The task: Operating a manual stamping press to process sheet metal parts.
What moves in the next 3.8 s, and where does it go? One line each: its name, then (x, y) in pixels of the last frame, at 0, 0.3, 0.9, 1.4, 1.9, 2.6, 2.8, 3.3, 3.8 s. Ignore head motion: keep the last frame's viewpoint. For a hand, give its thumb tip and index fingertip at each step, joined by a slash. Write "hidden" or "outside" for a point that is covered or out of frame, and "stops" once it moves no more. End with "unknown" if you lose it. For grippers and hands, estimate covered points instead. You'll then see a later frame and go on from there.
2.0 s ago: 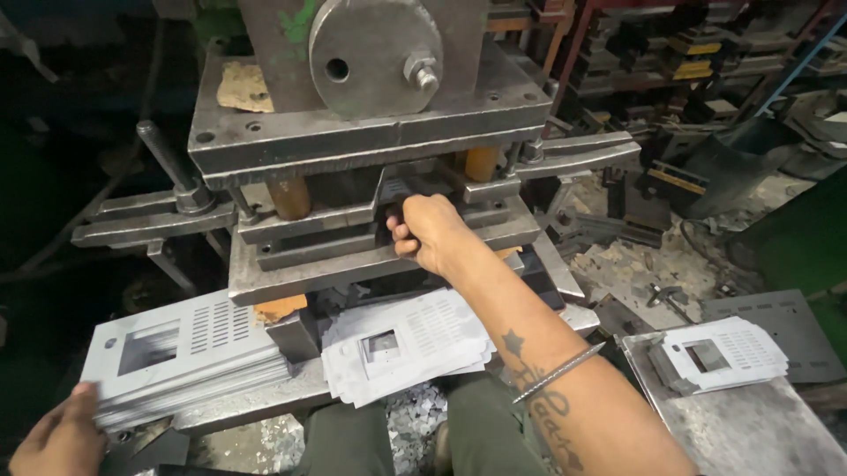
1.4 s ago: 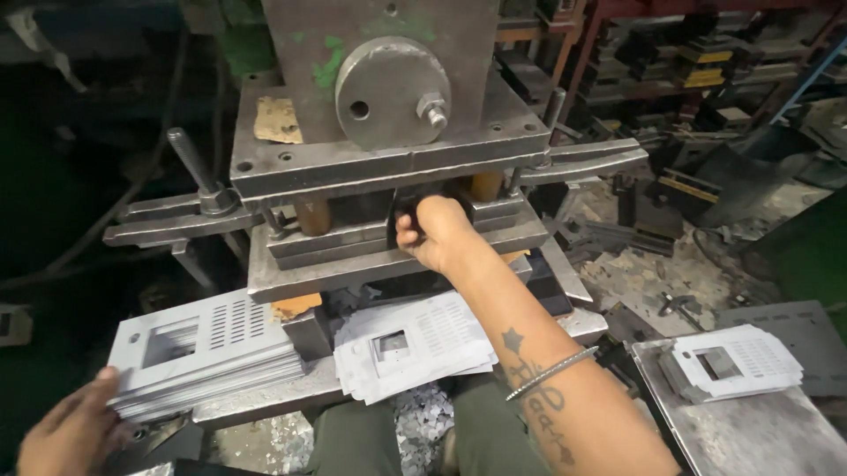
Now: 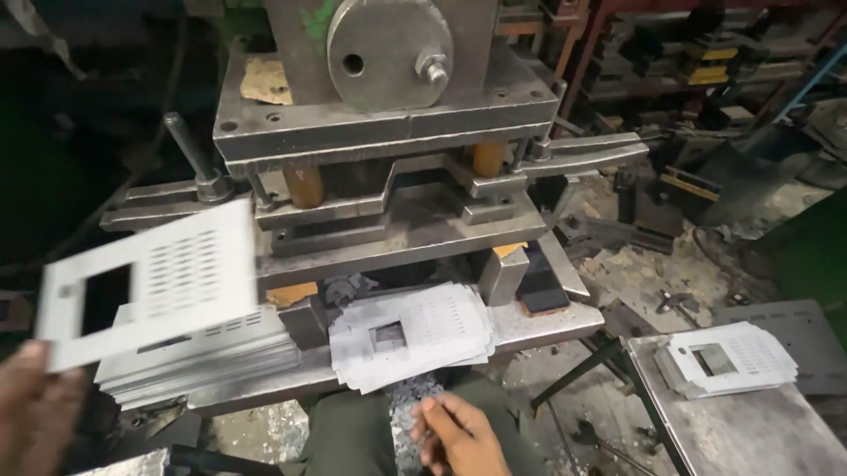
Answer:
grey slotted sheet metal plate: (148, 284) (411, 262) (458, 208) (436, 202) (420, 190) (422, 182) (423, 173) (417, 184) (421, 183)
left hand: (14, 367)/(43, 361) (307, 295)/(329, 297) (291, 291)/(313, 288) (124, 258)/(148, 267) (220, 327)/(200, 304) stops
right hand: (429, 403)/(417, 416) (422, 326)/(405, 312) (434, 220)/(418, 225) (419, 212)/(409, 225) (425, 222)/(416, 227) (430, 200)/(416, 191) (430, 198)/(418, 189) (413, 203)/(404, 207) (415, 203)/(406, 207)

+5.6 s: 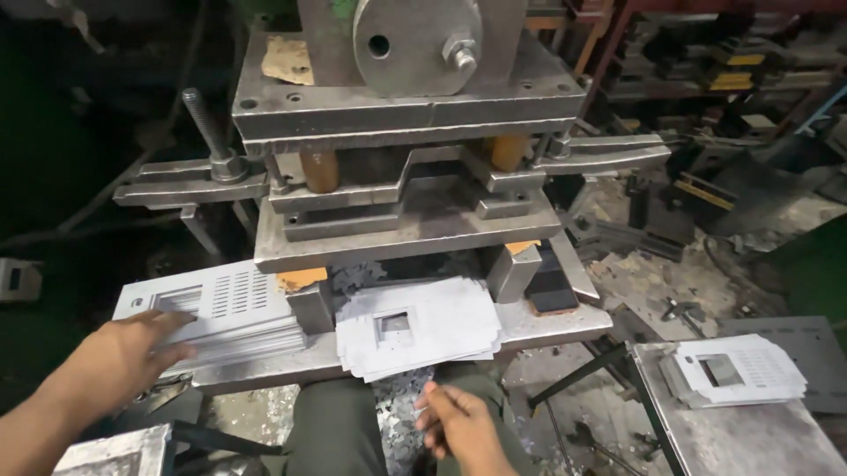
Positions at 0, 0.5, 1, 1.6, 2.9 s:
grey slotted sheet metal plate: (205, 299) (195, 302) (290, 360) (423, 184) (437, 175)
left hand: (188, 351)/(184, 319) (176, 346)/(173, 322) (249, 456)/(259, 414) (257, 357)/(231, 291) (244, 382)/(197, 304)

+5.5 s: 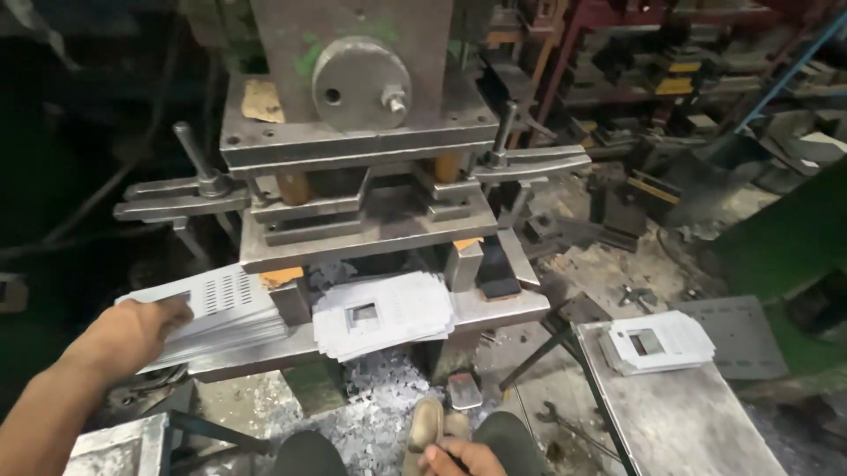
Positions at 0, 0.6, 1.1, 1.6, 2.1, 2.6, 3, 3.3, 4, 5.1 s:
grey slotted sheet metal plate: (196, 299) (197, 320) (193, 319) (127, 335) (396, 238) (424, 214) (386, 225) (393, 193) (398, 194) (403, 185)
left hand: (174, 326)/(185, 311) (124, 356)/(124, 366) (80, 363)/(101, 367) (126, 354)/(143, 351) (318, 266)/(341, 271) (232, 307)/(217, 300) (265, 356)/(214, 299) stops
right hand: (429, 458)/(427, 469) (423, 444)/(418, 454) (421, 440)/(416, 452) (419, 431)/(415, 444) (414, 274)/(400, 279) (422, 236)/(413, 240) (437, 233)/(430, 245) (398, 226)/(388, 231) (404, 220)/(394, 215) (405, 220)/(397, 213)

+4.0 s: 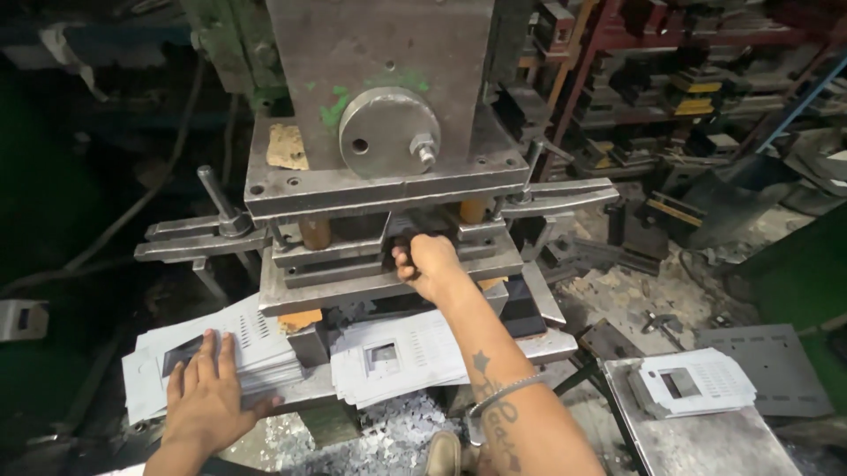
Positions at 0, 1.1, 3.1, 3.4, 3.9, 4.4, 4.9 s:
grey slotted sheet metal plate: (410, 231) (421, 220) (396, 352) stops
grey slotted sheet metal plate: (214, 349) (214, 349) hidden (308, 349) (412, 233) (404, 229) (407, 227)
right hand: (412, 249)/(402, 244) (414, 249)/(405, 242) (512, 293)/(529, 275) (446, 362)/(437, 361) (412, 244)/(402, 246) stops

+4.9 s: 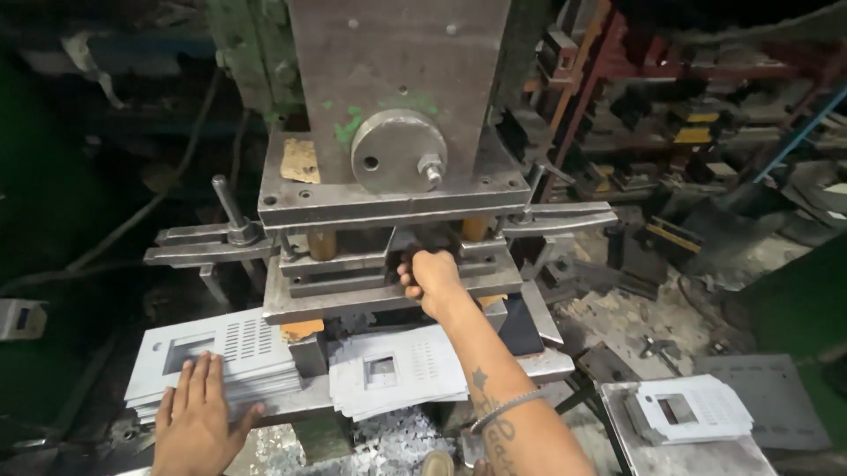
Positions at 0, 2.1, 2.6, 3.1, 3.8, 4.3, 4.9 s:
grey slotted sheet metal plate: (410, 242) (403, 373) stops
grey slotted sheet metal plate: (217, 348) (210, 370) (278, 367) (350, 364) (411, 246) (412, 247) (415, 254)
left hand: (257, 406)/(210, 356) (153, 422)/(120, 426) unknown

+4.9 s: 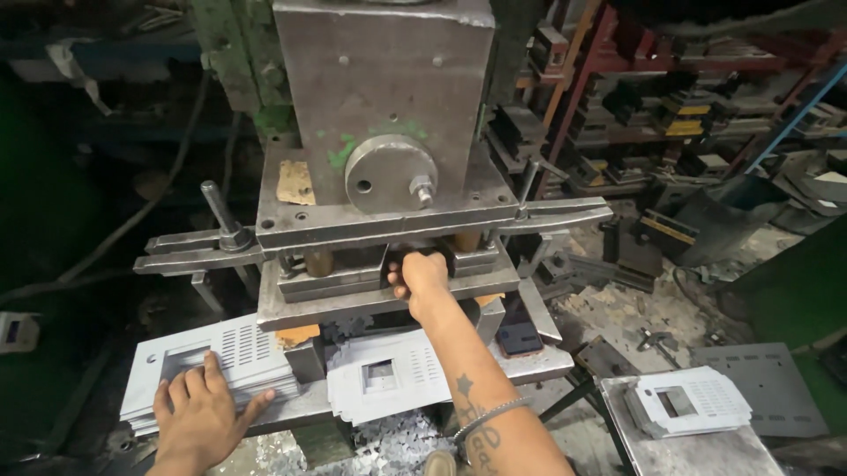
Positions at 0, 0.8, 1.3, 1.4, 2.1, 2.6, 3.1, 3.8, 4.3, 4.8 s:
grey slotted sheet metal plate: (408, 253) (401, 372) stops
grey slotted sheet metal plate: (213, 358) (213, 358) (235, 369) (237, 368) (240, 422) (398, 328) (403, 256) (397, 245) (401, 246) (408, 252)
left hand: (270, 394)/(205, 359) (192, 407)/(203, 372) (205, 400)/(203, 381) (205, 400)/(204, 382) (187, 447)/(184, 445) (325, 405)/(310, 351) (261, 450)/(221, 368) (260, 445)/(218, 367) (255, 429)/(223, 368) (207, 411)/(175, 386)
right hand: (407, 258)/(397, 257) (429, 416)/(424, 437) (512, 332)/(545, 309) (511, 334)/(538, 310) unknown

